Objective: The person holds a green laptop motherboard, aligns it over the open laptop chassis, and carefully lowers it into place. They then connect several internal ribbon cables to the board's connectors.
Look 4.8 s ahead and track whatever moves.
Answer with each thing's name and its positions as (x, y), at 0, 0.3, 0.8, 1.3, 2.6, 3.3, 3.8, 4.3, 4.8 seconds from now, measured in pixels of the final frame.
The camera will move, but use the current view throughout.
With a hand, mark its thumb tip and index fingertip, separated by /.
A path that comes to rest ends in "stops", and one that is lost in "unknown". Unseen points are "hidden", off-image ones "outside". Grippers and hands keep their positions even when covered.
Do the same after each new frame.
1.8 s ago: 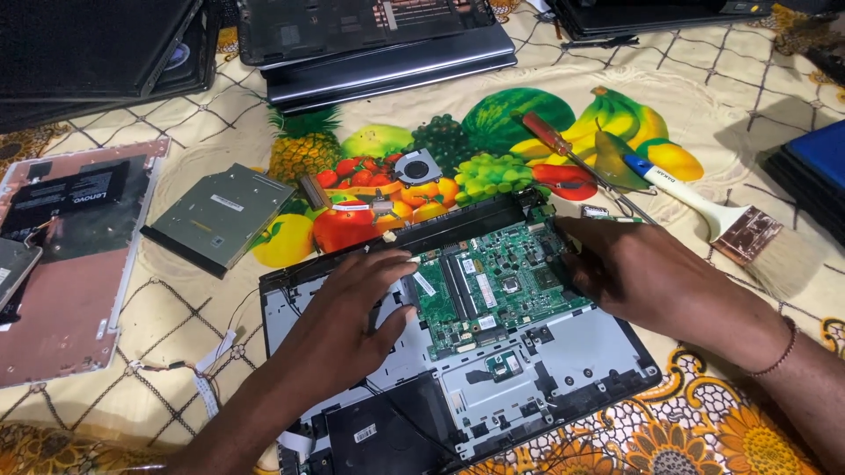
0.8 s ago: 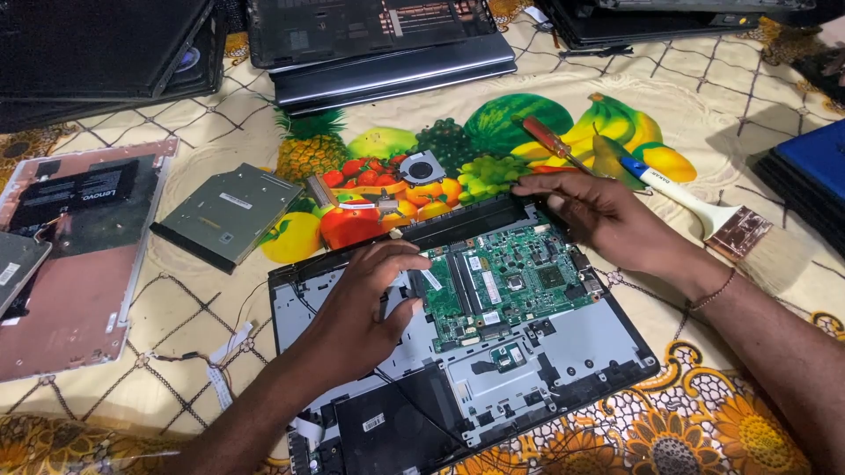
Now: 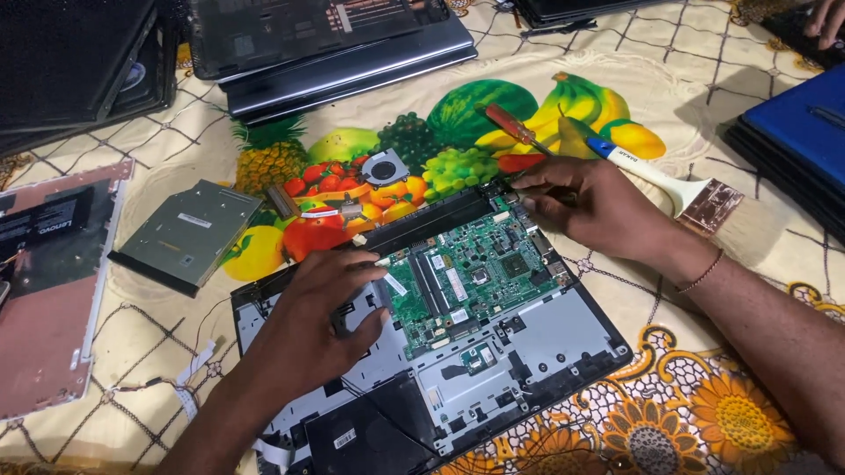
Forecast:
green laptop motherboard: (470, 281) (471, 280) (465, 280) (468, 276) (467, 271) (488, 257) (485, 264) (485, 268) (504, 268)
left hand: (385, 317)/(388, 272) (384, 315)/(387, 271) (380, 317)/(373, 255) (378, 309)/(366, 252) (350, 288)/(362, 252) (344, 293)/(362, 248) (347, 292)/(364, 248) (339, 279)/(367, 247) (327, 281)/(345, 242)
right hand: (525, 211)/(511, 190) (539, 209)/(527, 191) (536, 237)/(519, 209) (533, 216)/(529, 199) (524, 203)/(520, 191) (531, 198)/(529, 188) (531, 204)/(528, 193) (533, 209)/(532, 202) (547, 209)/(544, 198)

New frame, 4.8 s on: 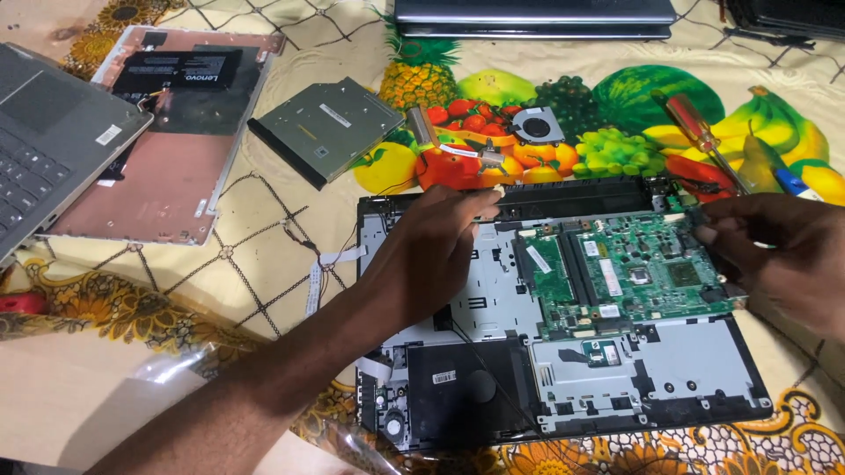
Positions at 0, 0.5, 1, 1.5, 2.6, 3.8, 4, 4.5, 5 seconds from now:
green laptop motherboard: (621, 274) (611, 278) (610, 280) (628, 280) (610, 280) stops
left hand: (471, 223)/(495, 190) (488, 247)/(518, 222) (494, 259)/(526, 236) (520, 297)/(552, 278) (530, 349)/(553, 302) (545, 320)/(551, 286) (537, 305)/(541, 276) (538, 304)/(536, 280) (540, 303)/(545, 279)
right hand: (703, 230)/(702, 217) (694, 241)/(693, 233) (701, 244)/(694, 233) (784, 223)/(755, 199) (742, 313)/(718, 307) (723, 325)/(701, 304) (716, 320)/(701, 304) (716, 309)/(703, 307) (721, 317)/(714, 321)

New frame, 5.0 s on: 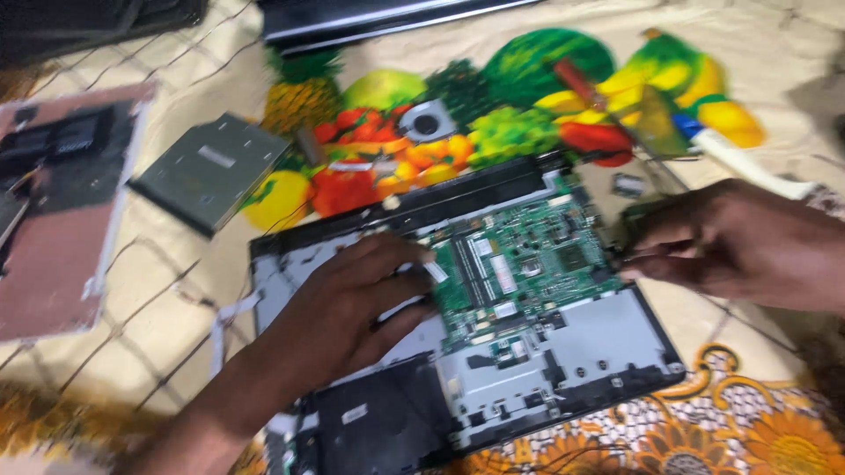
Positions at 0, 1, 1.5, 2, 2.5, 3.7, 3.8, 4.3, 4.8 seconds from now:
thin black cable with white connector: (465, 181) (465, 181) (465, 181) (553, 158) (557, 164) (548, 180) stops
left hand: (430, 315)/(434, 287) (280, 311)/(298, 237) (447, 151)/(475, 147) (558, 168)/(596, 141) (599, 148)/(597, 144) (554, 185)/(568, 181) (553, 183)/(565, 182) (548, 178)/(564, 186) (551, 181)/(560, 187)
right hand: (635, 278)/(633, 282) (674, 156)/(667, 155) (702, 147)/(682, 132) (747, 129)/(708, 115) (780, 102)/(753, 81) (627, 225)/(620, 202) (619, 237)/(611, 205) (613, 262)/(598, 218) (590, 235)/(582, 209)

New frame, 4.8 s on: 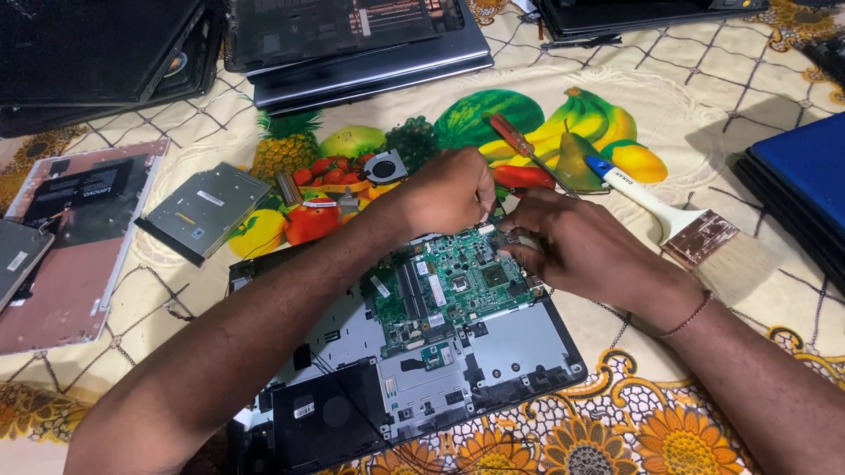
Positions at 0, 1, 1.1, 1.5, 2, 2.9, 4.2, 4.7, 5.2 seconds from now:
thin black cable with white connector: (490, 215) (482, 218) (482, 219) (482, 218) (483, 216) (482, 210) (534, 180) (445, 210) (435, 209)
left hand: (483, 212)/(492, 217) (473, 225)/(484, 214) (472, 219)/(485, 216) (476, 216)/(487, 213) (473, 226)/(488, 210) (466, 230)/(475, 222) (528, 193)/(528, 187) (398, 218)/(408, 228) (388, 202)/(411, 208)
right hand: (504, 255)/(499, 234) (505, 253)/(487, 219) (506, 253)/(488, 220) (508, 253)/(487, 221) (507, 252)/(485, 222) (525, 231)/(508, 212) (553, 185)/(545, 184) (544, 198)/(535, 185) (546, 204)/(537, 184)

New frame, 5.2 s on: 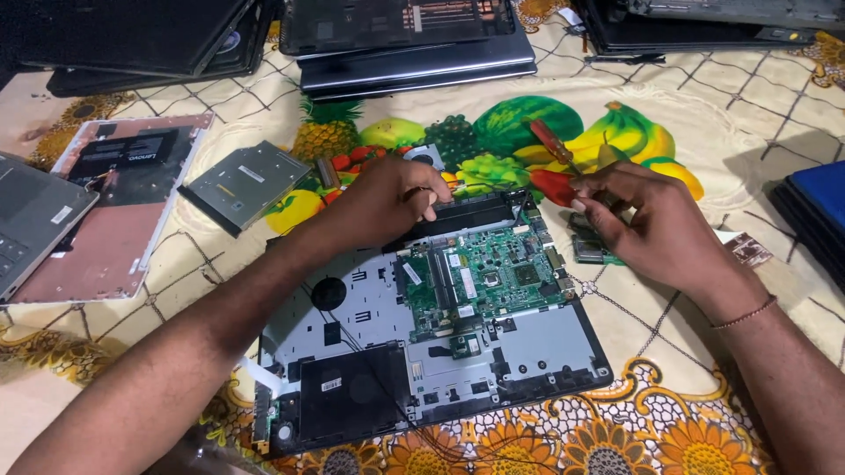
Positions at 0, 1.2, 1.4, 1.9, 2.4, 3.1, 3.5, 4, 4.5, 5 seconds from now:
thin black cable with white connector: (473, 205) (471, 224) (478, 222) stops
left hand: (429, 193)/(449, 201) (437, 235)/(447, 219) (449, 240)/(454, 222) (446, 231)/(454, 220) (451, 238)/(455, 221) (444, 228)/(460, 222) (451, 228)/(425, 252) (440, 229)/(432, 250) (442, 233)/(441, 249) (441, 235)/(434, 251)
right hand: (584, 210)/(575, 190) (584, 211)/(578, 195) (582, 213)/(577, 196) (572, 227)/(561, 210) (566, 230)/(555, 206) (567, 231)/(551, 204) (567, 232)/(548, 202) (555, 242)/(538, 213) (553, 243)/(543, 213) (555, 249)/(551, 230)

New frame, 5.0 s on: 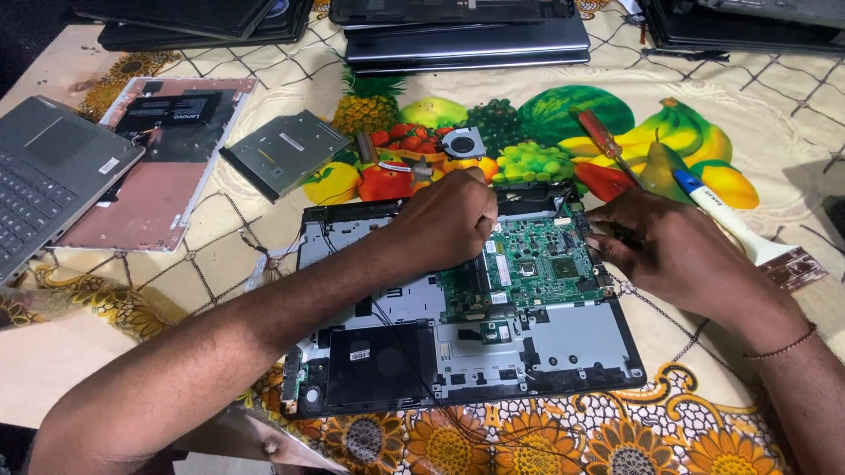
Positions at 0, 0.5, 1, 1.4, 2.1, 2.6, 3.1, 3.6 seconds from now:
left hand: (480, 221)/(471, 236) (481, 224)/(473, 238) (483, 229)/(476, 240) (485, 229)/(483, 239) (484, 216)/(481, 236) (498, 219)/(485, 232) stops
right hand: (597, 245)/(594, 225) (594, 248)/(589, 224) (595, 248)/(590, 227) (596, 248)/(592, 230) (597, 247)/(593, 233) (602, 249)/(610, 252) (602, 248)/(612, 251) (598, 247)/(589, 219)

